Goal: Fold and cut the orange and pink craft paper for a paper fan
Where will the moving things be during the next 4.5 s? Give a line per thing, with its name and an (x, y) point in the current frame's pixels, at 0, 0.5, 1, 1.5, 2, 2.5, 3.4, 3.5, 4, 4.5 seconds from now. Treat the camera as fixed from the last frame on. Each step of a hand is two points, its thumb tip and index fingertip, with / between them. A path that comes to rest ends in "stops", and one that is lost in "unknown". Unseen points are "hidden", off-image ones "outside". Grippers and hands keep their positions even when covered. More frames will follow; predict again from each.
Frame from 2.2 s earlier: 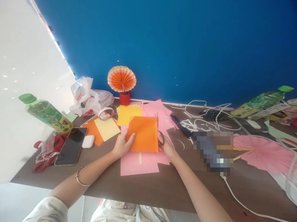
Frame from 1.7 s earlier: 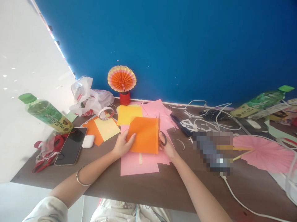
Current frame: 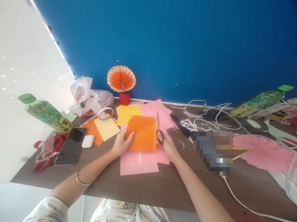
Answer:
orange paper sheet: (142, 133) (132, 122) (123, 117) (127, 120) stops
black-handled scissors: (159, 131) (162, 131) (153, 140) (152, 139) stops
left hand: (133, 133)/(134, 131) (125, 125)/(125, 122) (116, 120)/(115, 117) (120, 123)/(120, 123) stops
right hand: (158, 130)/(157, 139) (159, 131)/(161, 139) (151, 141)/(160, 148) (151, 140)/(156, 148) (151, 137)/(154, 146) stops

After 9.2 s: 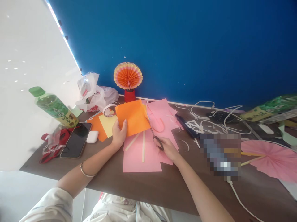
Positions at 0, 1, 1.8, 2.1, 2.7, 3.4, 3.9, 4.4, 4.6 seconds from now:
orange paper sheet: (132, 118) (135, 120) (137, 120) (137, 120) (138, 122) (140, 123) (140, 124) (142, 127) (142, 127)
left hand: (126, 120)/(125, 120) (127, 121)/(128, 119) (129, 122)/(130, 119) (130, 122)/(130, 120) (131, 123)/(131, 120) (132, 124)/(133, 122) (133, 125)/(134, 123) (135, 127)/(134, 126) (135, 127)/(134, 127)

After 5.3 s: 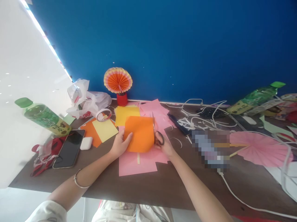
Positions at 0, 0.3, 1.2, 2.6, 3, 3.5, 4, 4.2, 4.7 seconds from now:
orange paper sheet: (139, 134) (139, 134) (140, 134) (113, 118) (116, 121) stops
black-handled scissors: (156, 133) (157, 133) (156, 133) (170, 126) (173, 123) (170, 125) stops
white tape roll: (104, 115) (104, 115) (104, 115) (104, 115) (104, 115) (96, 114) (116, 124) (140, 143) (143, 144)
left hand: (132, 133)/(133, 131) (132, 134)/(133, 131) (132, 134)/(132, 131) (107, 118)/(103, 112) (111, 121)/(108, 116) (104, 117)/(101, 110) (112, 121)/(114, 118) (133, 138)/(138, 136) (137, 141)/(144, 141)
right hand: (155, 131)/(153, 138) (156, 131)/(154, 138) (155, 131)/(154, 139) (172, 130)/(174, 129) (176, 126)/(178, 126) (175, 128)/(174, 126) (170, 128)/(168, 127) (157, 135)/(147, 132) (147, 139)/(151, 151)

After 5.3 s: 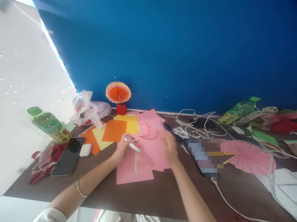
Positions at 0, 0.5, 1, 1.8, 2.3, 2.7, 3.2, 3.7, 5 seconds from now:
white tape roll: (133, 144) (129, 140) (120, 133) (119, 132) (118, 131) (118, 131) (118, 132) (117, 132) (116, 132)
black and yellow utility knife: (174, 134) (177, 130) (153, 132) (137, 143) (137, 143) (137, 143) (136, 143) (131, 141) (134, 138)
left hand: (130, 138)/(130, 137) (122, 132)/(126, 132) (119, 127)/(117, 130) (120, 127)/(117, 130) (120, 127)/(117, 130) (120, 127)/(117, 130) (119, 128)/(119, 129) (118, 126)/(115, 131) (115, 124)/(113, 130)
right hand: (164, 137)/(158, 132) (182, 135)/(180, 132) (154, 140)/(153, 136) (142, 150)/(142, 146) (142, 150)/(141, 147) (142, 150)/(142, 146) (141, 151)/(138, 140) (138, 149)/(134, 140) (139, 145)/(137, 135)

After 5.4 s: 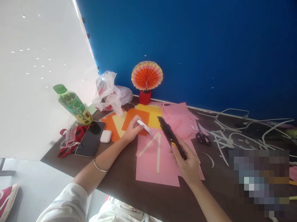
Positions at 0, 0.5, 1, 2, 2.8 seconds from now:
black and yellow utility knife: (172, 138) (169, 142) (168, 142) (163, 145) (161, 145)
right hand: (174, 145)/(173, 135) (171, 149)/(170, 138) (170, 149)/(170, 137) (167, 154)/(165, 141) (166, 154)/(164, 142)

